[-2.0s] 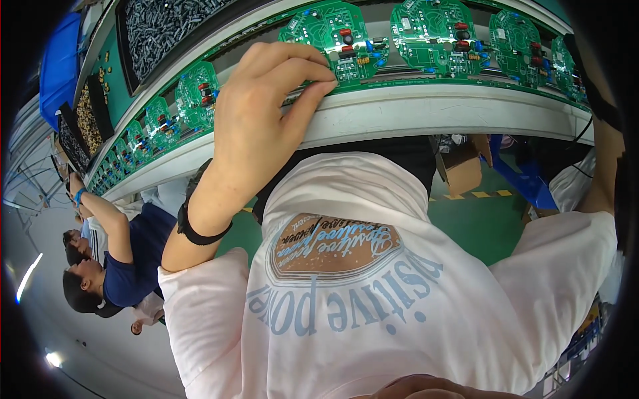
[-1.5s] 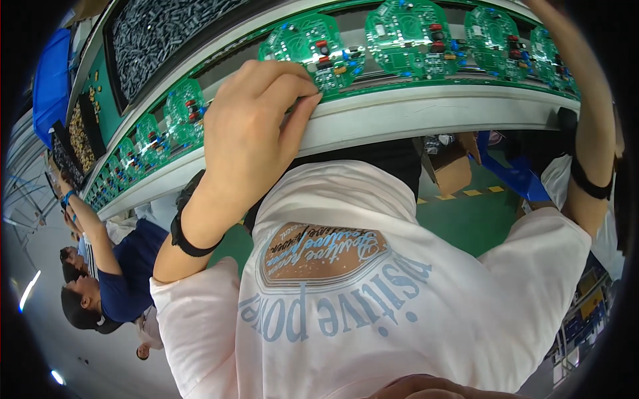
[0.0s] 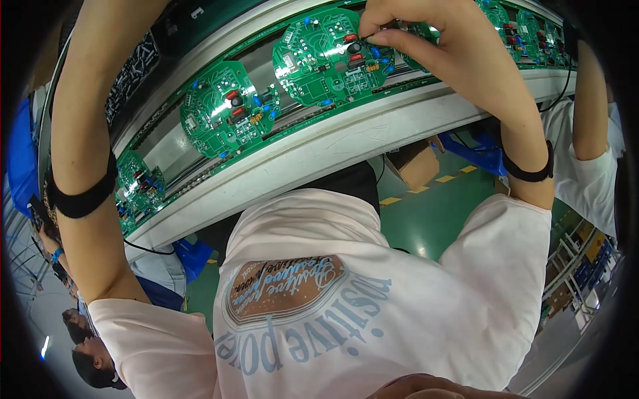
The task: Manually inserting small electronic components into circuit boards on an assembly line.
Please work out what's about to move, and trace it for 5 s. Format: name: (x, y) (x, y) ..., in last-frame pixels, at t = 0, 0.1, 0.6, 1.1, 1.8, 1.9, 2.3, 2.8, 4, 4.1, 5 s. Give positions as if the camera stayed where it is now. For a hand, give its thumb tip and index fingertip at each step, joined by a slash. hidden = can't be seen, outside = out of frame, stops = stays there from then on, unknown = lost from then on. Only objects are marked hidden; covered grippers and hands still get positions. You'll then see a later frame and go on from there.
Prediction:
small black capacitor: (363, 39) (366, 38) (371, 39) (377, 36) (390, 37) (385, 36) (387, 40) (386, 34) (406, 36) (405, 35) hidden
small black capacitor: hidden hidden hidden (237, 39) (236, 48) (236, 48) (252, 50) (268, 70) hidden hidden hidden
right hand: (373, 39)/(365, 26) (373, 38)/(366, 26) (383, 41)/(379, 31) (394, 37)/(383, 27) (405, 40)/(398, 30) (401, 38)/(396, 30) (405, 41)/(398, 30) (403, 48)/(398, 36) (419, 35)/(412, 27) (419, 35)/(412, 27) outside

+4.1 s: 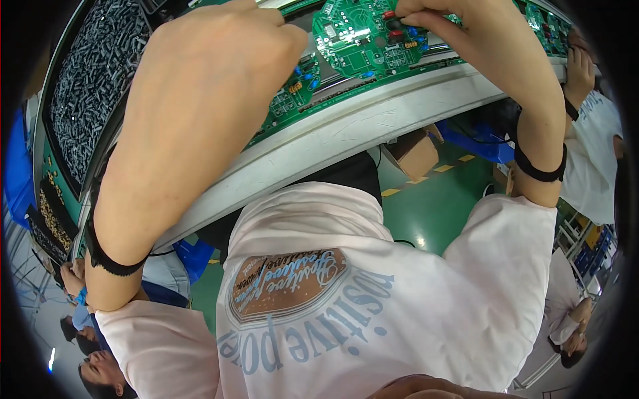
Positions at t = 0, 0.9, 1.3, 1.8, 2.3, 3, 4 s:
small black capacitor: hidden hidden hidden hidden (204, 18) (245, 56) (254, 58)
left hand: (269, 59)/(275, 49) (111, 58)/(104, 53) (121, 29)/(122, 20) (106, 61)/(104, 47) (172, 159)/(172, 152) (147, 151)/(164, 137) (146, 140)/(149, 122)
right hand: (414, 18)/(406, 10) outside outside outside (207, 13)/(191, 20) (267, 41)/(252, 44) (263, 51)/(260, 46)

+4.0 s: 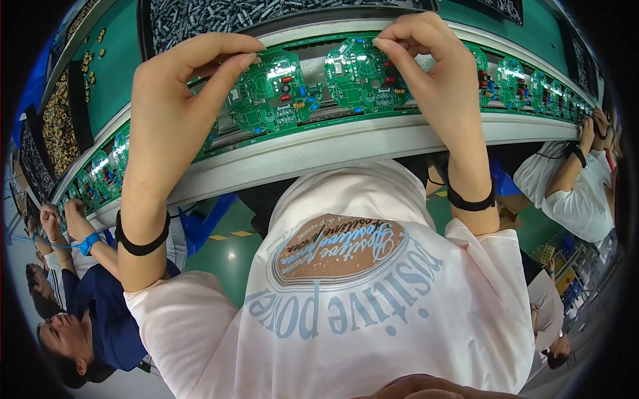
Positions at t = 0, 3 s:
left hand: (242, 60)/(253, 43) (289, 51)/(277, 39)
right hand: (389, 39)/(385, 34) outside

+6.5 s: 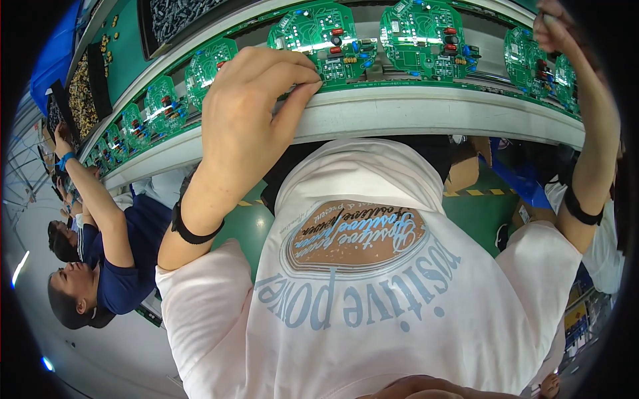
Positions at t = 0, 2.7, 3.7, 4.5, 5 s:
small black capacitor: (545, 17) (484, 37) (487, 41) (487, 42) (492, 42)
small black capacitor: hidden hidden outside (377, 8) (388, 28)
right hand: (551, 34)/(538, 14) (494, 46)/(498, 38) (496, 45)/(493, 34) (499, 51)/(498, 39) (494, 46)/(494, 35)

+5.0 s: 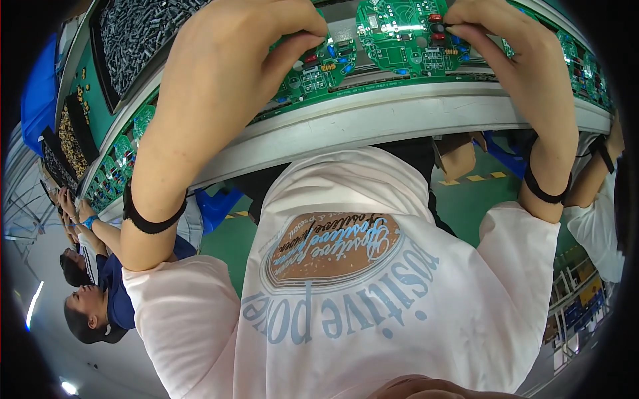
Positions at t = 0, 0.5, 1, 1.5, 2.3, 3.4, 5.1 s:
left hand: (302, 45)/(306, 29) (302, 44)/(307, 28) (300, 43)/(316, 30) (292, 44)/(307, 30) (303, 42)/(319, 30) outside (200, 34)/(210, 21)
right hand: (450, 30)/(448, 18) (463, 31)/(459, 21) (446, 32)/(444, 18) (466, 34)/(464, 25) (469, 38)/(472, 28) outside (330, 22)/(319, 13)

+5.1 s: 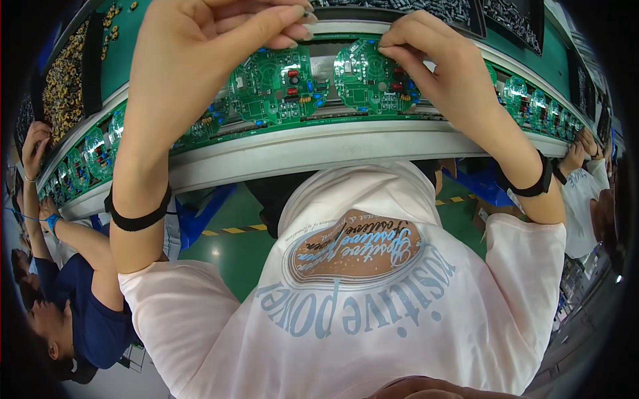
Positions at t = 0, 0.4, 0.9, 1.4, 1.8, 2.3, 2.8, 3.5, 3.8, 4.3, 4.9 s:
black tray of capacitors: (384, 8) (384, 8) (384, 8) (384, 8) (384, 8) (384, 8) outside outside outside stops
small black capacitor: (380, 48) (382, 54) (390, 50) (388, 54) (392, 54) hidden hidden hidden hidden hidden hidden
small black capacitor: (308, 12) (300, 28) (300, 33) (300, 36) (300, 39) (273, 54) (191, 10) outside outside (269, 18) (289, 56)
left hand: (294, 15)/(302, 7) (279, 25)/(285, 23) (291, 26)/(288, 21) (284, 38)/(286, 33) (264, 53)/(264, 46) (260, 59)/(264, 48) (177, 16)/(184, 7) outside outside (245, 21)/(264, 12) (277, 57)/(288, 42)
right hand: (391, 52)/(385, 41) (392, 57)/(394, 50) (404, 56)/(412, 54) (406, 55)/(409, 53) (407, 60)/(413, 55) (423, 41)/(423, 20) (422, 56)/(408, 29) (425, 15)/outside outside unknown

